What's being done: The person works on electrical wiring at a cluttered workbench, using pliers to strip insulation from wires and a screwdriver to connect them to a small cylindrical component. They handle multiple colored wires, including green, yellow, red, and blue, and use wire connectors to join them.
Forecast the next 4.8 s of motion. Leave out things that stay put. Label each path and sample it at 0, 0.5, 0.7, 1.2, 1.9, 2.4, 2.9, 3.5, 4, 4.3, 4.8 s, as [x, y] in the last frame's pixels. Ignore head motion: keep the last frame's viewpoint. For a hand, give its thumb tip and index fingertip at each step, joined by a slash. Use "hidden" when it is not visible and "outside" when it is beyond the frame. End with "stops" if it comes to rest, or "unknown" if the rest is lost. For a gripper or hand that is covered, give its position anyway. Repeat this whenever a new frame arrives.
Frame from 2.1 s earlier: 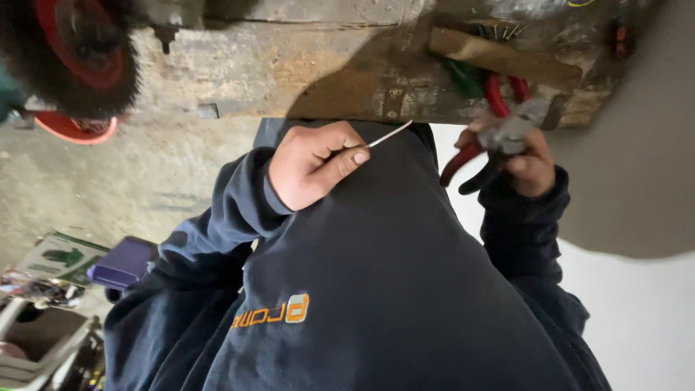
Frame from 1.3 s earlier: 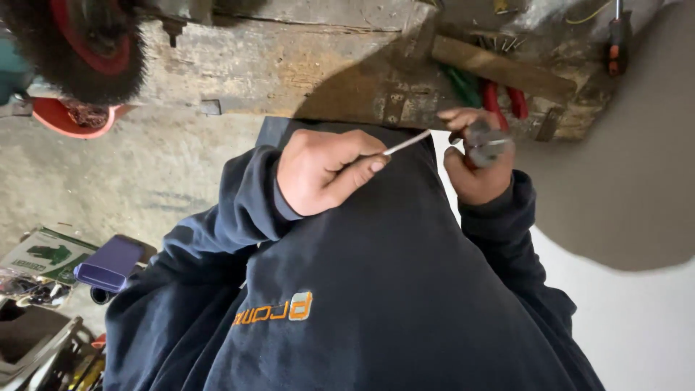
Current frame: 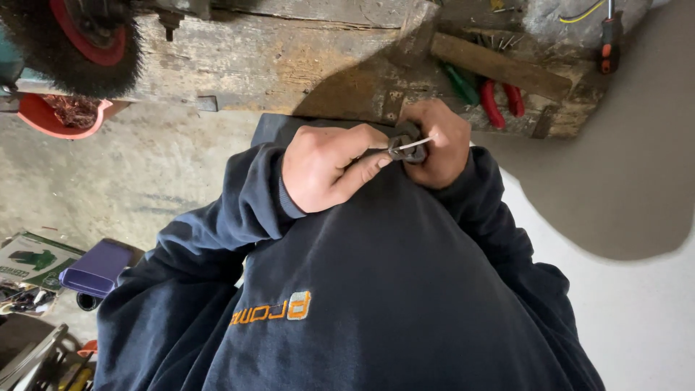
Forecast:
red and black handled cutting pliers: [410, 143] [401, 139] [403, 141] [403, 139] [403, 144] [402, 144] [396, 177] [397, 158] [362, 160] [362, 166] [391, 165]
thin white stranded copper wire: [392, 151] [390, 165] [392, 168] [393, 169] [394, 172] [392, 175] [379, 175] [344, 171] [346, 173] [354, 176] [355, 182]
left hand: [386, 162]/[384, 153] [383, 173]/[386, 173] [383, 174]/[388, 179] [384, 177]/[387, 170] [383, 180]/[384, 176] [384, 182]/[388, 183] [373, 190]/[373, 190] [337, 181]/[347, 173] [342, 184]/[345, 178] [348, 187]/[349, 181] [350, 199]/[346, 194]
right hand: [397, 140]/[402, 120] [383, 133]/[396, 99] [384, 135]/[397, 107] [382, 139]/[395, 103] [388, 134]/[395, 113] [385, 135]/[395, 114] [376, 184]/[380, 162] [368, 157]/[380, 140] [352, 151]/[335, 131] [347, 158]/[334, 128] [359, 170]/[366, 152]

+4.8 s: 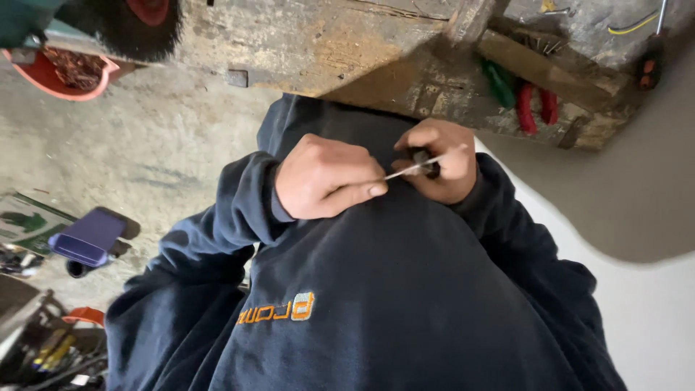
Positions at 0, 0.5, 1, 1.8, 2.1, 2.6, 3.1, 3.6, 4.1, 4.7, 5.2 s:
red and black handled cutting pliers: [425, 163] [426, 207] [436, 199] [499, 142] [387, 121] [378, 132] [497, 115] [472, 131] [492, 119] [520, 122] [435, 136]
thin white stranded copper wire: [389, 177] [418, 210] [421, 215] [359, 181] [301, 105] [347, 114] [373, 66] [413, 118] [414, 127] [424, 114] [427, 127]
short piece of white wire insulation: hidden hidden hidden hidden [387, 97] [384, 81] [381, 63] [377, 45] stops
left hand: [387, 196]/[382, 189] [393, 281]/[371, 250] [397, 275]/[367, 247] [330, 254]/[312, 240] [327, 146]/[311, 150] [358, 138]/[350, 124] [375, 88]/[372, 76] [392, 155]/[406, 143] [390, 139]/[388, 138] [389, 135]/[405, 131] [408, 153]/[419, 150]
right hand: [389, 165]/[400, 147] [409, 216]/[414, 195] [405, 208]/[427, 188] [465, 148]/[476, 139] [377, 132]/[380, 118] [380, 145]/[381, 112] [481, 130]/[475, 101] [438, 150]/[442, 130] [439, 123]/[453, 112] [487, 127]/[495, 110] [423, 142]/[424, 105]

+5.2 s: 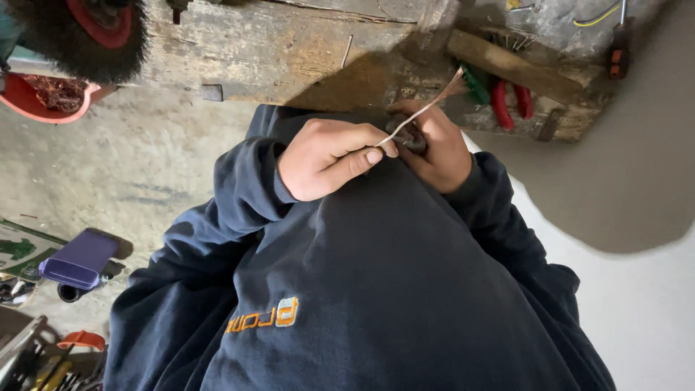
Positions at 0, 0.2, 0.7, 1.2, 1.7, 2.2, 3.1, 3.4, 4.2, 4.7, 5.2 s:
red and black handled cutting pliers: [409, 137] [410, 139] [409, 137] [408, 137] [410, 132] [419, 127] [417, 130] [411, 132] [405, 137] [414, 142] [430, 153]
thin white stranded copper wire: [399, 128] [400, 131] [400, 134] [399, 133] [407, 144] [421, 162] [423, 156] [422, 159] [420, 164] [432, 160] [430, 155]
left hand: [379, 155]/[390, 152] [380, 156]/[391, 152] [382, 157]/[391, 152] [381, 158]/[394, 151] [390, 161]/[389, 157] [396, 176]/[402, 178] [393, 167]/[396, 179] [390, 171]/[390, 165] [389, 173]/[381, 162] [395, 177]/[386, 170] [424, 244]/[414, 235]
right hand: [399, 143]/[396, 107] [397, 146]/[393, 105] [394, 143]/[389, 109] [389, 141]/[388, 120] [391, 127]/[399, 104] [403, 102]/[411, 95] [401, 111]/[414, 101] [386, 130]/[401, 96] [379, 132]/[389, 107] [389, 133]/[397, 121] [400, 181]/[400, 153]

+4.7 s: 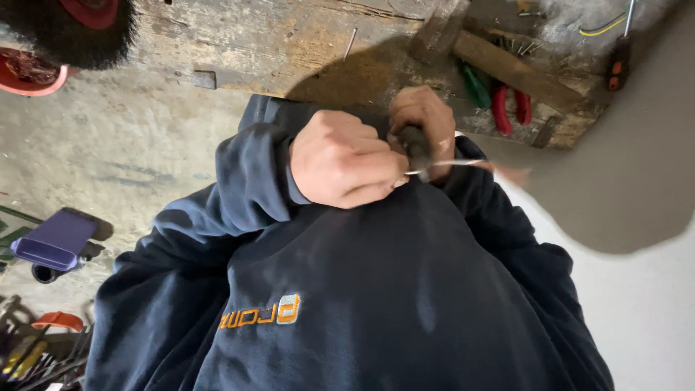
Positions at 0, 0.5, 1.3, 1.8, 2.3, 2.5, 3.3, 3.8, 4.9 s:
red and black handled cutting pliers: [414, 144] [430, 159] [407, 201] [430, 196] [469, 189] [515, 178] [476, 64] [444, 138] [444, 146]
thin white stranded copper wire: [432, 165] [433, 164] [415, 205] [418, 215] [412, 208] [224, 189] [333, 119] [392, 119] [420, 139]
left hand: [396, 182]/[387, 175] [425, 257]/[416, 247] [380, 302]/[337, 282] [393, 307]/[361, 293] [369, 309]/[333, 289] [260, 297]/[241, 287] [238, 192]/[250, 198] [344, 174]/[350, 170] [395, 159]/[406, 135]
right hand: [389, 133]/[398, 122] [400, 186]/[401, 156] [388, 221]/[391, 197] [399, 210]/[414, 196] [420, 197]/[455, 189] [482, 158]/[519, 146] [467, 122]/[451, 62] [410, 154]/[410, 134] [409, 150]/[411, 132]

